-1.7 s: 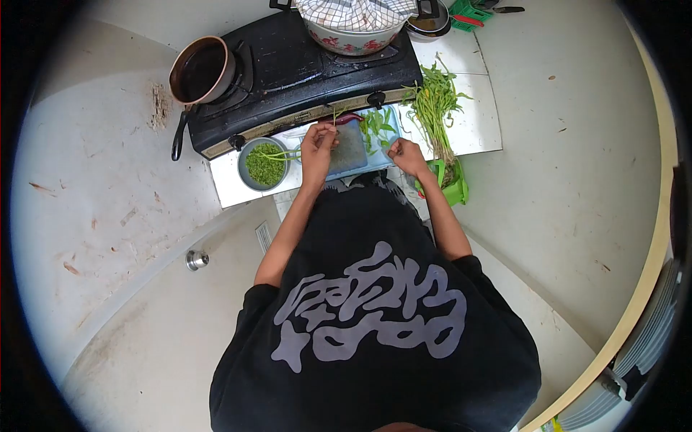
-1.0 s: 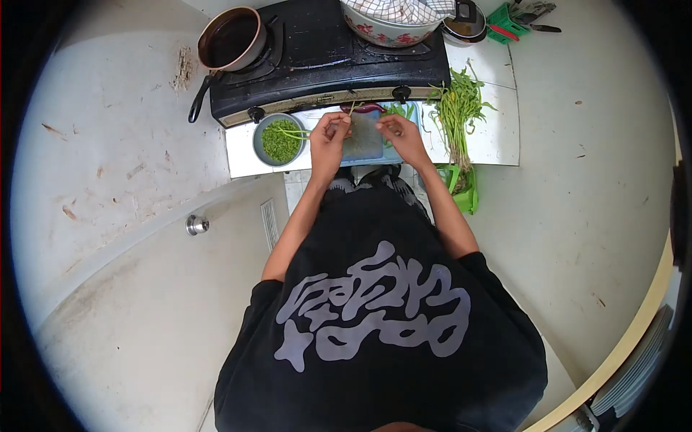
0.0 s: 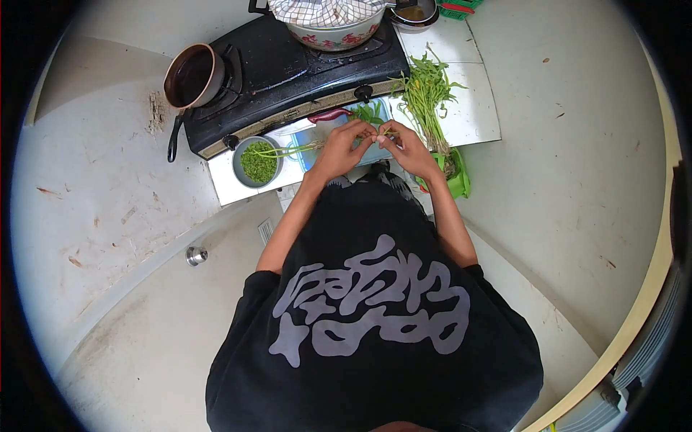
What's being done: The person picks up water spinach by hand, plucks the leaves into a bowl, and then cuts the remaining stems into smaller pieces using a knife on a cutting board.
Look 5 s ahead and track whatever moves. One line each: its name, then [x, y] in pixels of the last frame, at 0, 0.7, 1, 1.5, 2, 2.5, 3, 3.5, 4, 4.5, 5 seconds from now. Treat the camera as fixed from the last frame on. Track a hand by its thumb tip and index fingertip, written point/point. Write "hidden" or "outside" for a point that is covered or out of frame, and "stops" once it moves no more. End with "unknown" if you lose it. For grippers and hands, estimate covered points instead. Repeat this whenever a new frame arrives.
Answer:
stripped water spinach stem: [376, 136] [295, 137] [290, 148] [304, 151] [292, 152] [296, 150] [296, 150] [283, 154] stops
left hand: [373, 139]/[373, 134] [286, 128]/[287, 124] [268, 143]/[269, 139] [257, 149]/[259, 146] [243, 155]/[246, 154] [248, 155]/[249, 155] [250, 146]/[250, 146] [329, 135]/[330, 136] [393, 136]/[394, 137] [406, 124]/[407, 123] [418, 96]/[412, 91]
right hand: [378, 138]/[380, 138] [371, 145]/[376, 142] [364, 147]/[369, 143] [352, 135]/[351, 131] [307, 161]/[303, 153] [304, 147]/[302, 142] [324, 150]/[321, 140] [386, 180]/[387, 172] [420, 189]/[420, 183] [442, 156]/[441, 154] [431, 116]/[438, 105]

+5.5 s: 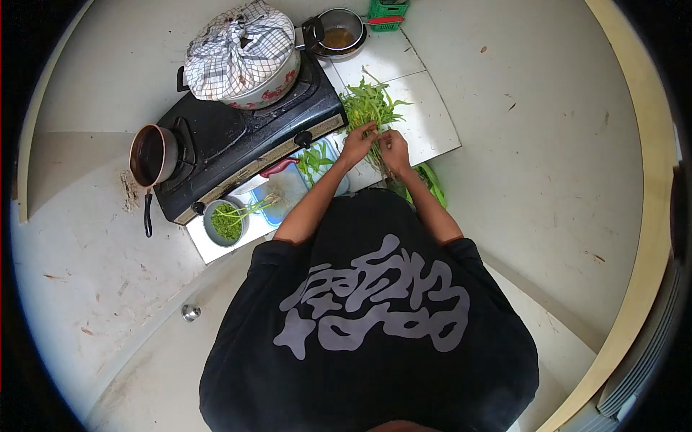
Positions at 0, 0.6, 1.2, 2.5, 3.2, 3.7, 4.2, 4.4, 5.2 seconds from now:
single water spinach stalk: hidden hidden hidden hidden hidden [363, 138] [353, 132] [345, 124] [342, 136]
left hand: [374, 132]/[374, 125] [362, 149]/[360, 140] [364, 148]/[363, 137] [369, 142]/[367, 135] [366, 136]/[370, 128] [362, 140]/[367, 131] [353, 143]/[358, 135] [347, 140]/[347, 134] [345, 155]/[339, 142]
right hand: [379, 140]/[382, 136] [376, 144]/[385, 133] [386, 141]/[390, 130] [396, 136]/[401, 130] [378, 139]/[391, 130] [371, 146]/[391, 129] [387, 141]/[398, 128] [386, 141]/[397, 128] [377, 147]/[382, 134]

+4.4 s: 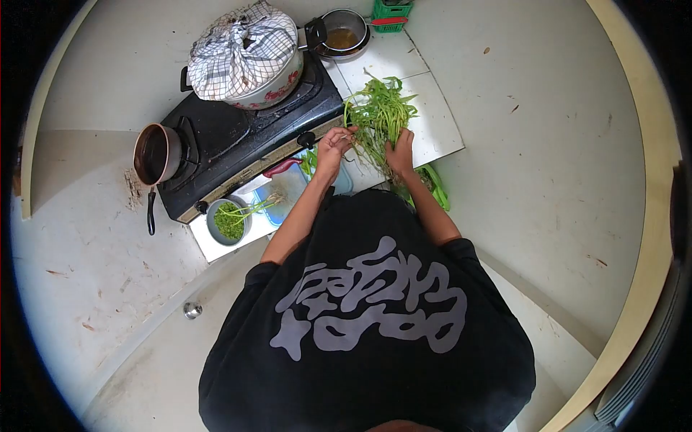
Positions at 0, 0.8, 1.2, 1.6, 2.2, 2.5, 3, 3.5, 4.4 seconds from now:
single water spinach stalk: [348, 125] [345, 137] [340, 154] [310, 171] [280, 182] [275, 187] [268, 193] [267, 194] [241, 193]
left hand: [350, 140]/[349, 135] [348, 156]/[342, 143] [341, 173]/[337, 157] [311, 186]/[302, 169] [282, 195]/[280, 178] [274, 195]/[278, 184] [260, 191]/[266, 187] [261, 193]/[265, 188] [236, 192]/[240, 189]
right hand: [389, 142]/[400, 129] [380, 148]/[384, 135] [348, 164]/[348, 160] [312, 176]/[312, 174] [282, 185]/[286, 180] [274, 194]/[278, 190] [272, 195]/[274, 194] [268, 195]/[269, 194] [303, 205]/[303, 202]

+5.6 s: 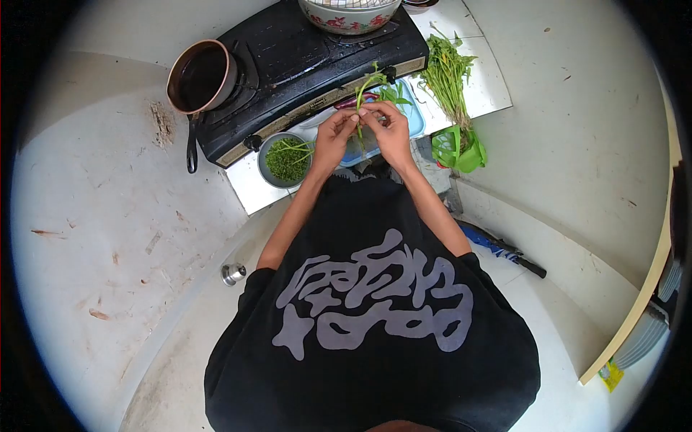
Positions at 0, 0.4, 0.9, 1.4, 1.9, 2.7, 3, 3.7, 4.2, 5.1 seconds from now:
single water spinach stalk: [358, 113] [362, 118] [346, 112] [353, 104] [369, 98] [398, 88] [404, 86] [358, 90] [345, 102] [341, 100]
left hand: [356, 118]/[362, 116] [363, 122]/[366, 121] [346, 114]/[347, 108] [352, 106]/[352, 98] [373, 107]/[370, 103] [395, 99]/[393, 96] [400, 96]/[398, 95] [361, 95]/[361, 95] [346, 106]/[345, 101] [340, 106]/[340, 99]
right hand: [362, 113]/[363, 109] [368, 117]/[372, 116] [391, 122]/[395, 121] [388, 116]/[389, 113] [385, 104]/[386, 99] [401, 91]/[406, 93] [408, 89]/[413, 89] [406, 104]/[408, 103] [386, 110]/[386, 108] [378, 101]/[377, 93]

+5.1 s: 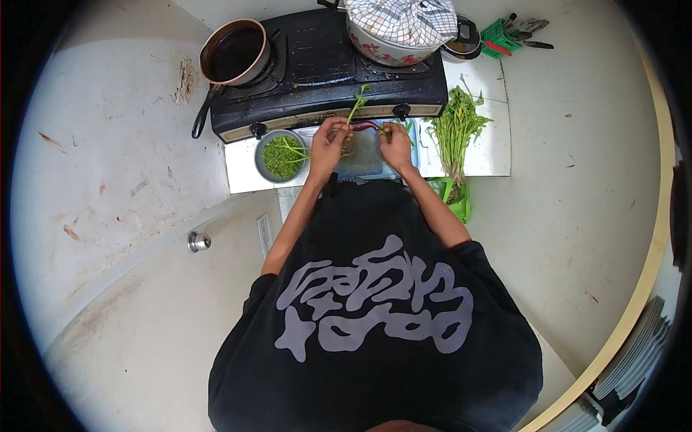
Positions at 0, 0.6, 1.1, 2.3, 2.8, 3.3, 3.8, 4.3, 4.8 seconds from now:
single water spinach stalk: [348, 122] [380, 123] [398, 139] [350, 139] [379, 135] [382, 135] [385, 136] [373, 140] [356, 140]
left hand: [345, 127]/[348, 121] [374, 138]/[374, 130] [391, 151]/[393, 142] [350, 143]/[352, 137] [378, 142]/[379, 134] [378, 136]/[380, 134] [382, 137]/[383, 137] [368, 135]/[370, 134] [354, 138]/[355, 132]
right hand: [383, 133]/[385, 126] [384, 123]/[385, 123] [403, 137]/[404, 139] [397, 151]/[398, 149] [389, 126]/[384, 123] [385, 133]/[385, 131] [389, 132]/[390, 131] [392, 144]/[394, 143] [407, 142]/[407, 141]

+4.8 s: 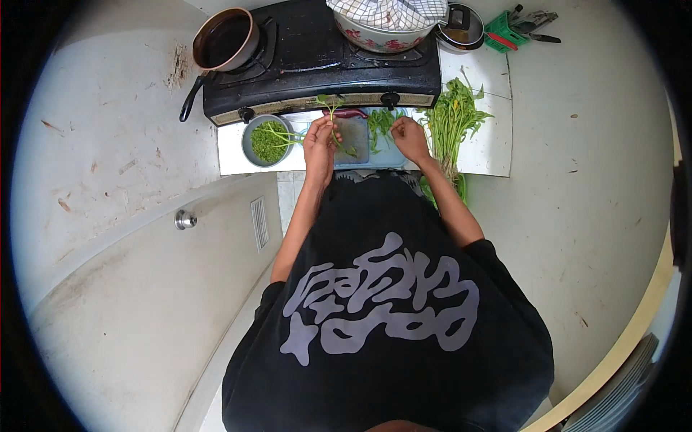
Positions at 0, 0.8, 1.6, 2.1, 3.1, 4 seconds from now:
single water spinach stalk: [332, 126] [352, 126] [372, 132] [358, 133] [348, 133] [370, 129]
left hand: [329, 124]/[332, 118] [349, 129]/[351, 124] [374, 136]/[372, 130] [359, 134]/[361, 132] [344, 135]/[347, 130] [368, 129]/[371, 126]
right hand: [393, 132]/[394, 130] [363, 127]/[367, 119] [377, 128]/[376, 128] [385, 135]/[386, 135] [372, 135]/[375, 131] [375, 126]/[376, 126]

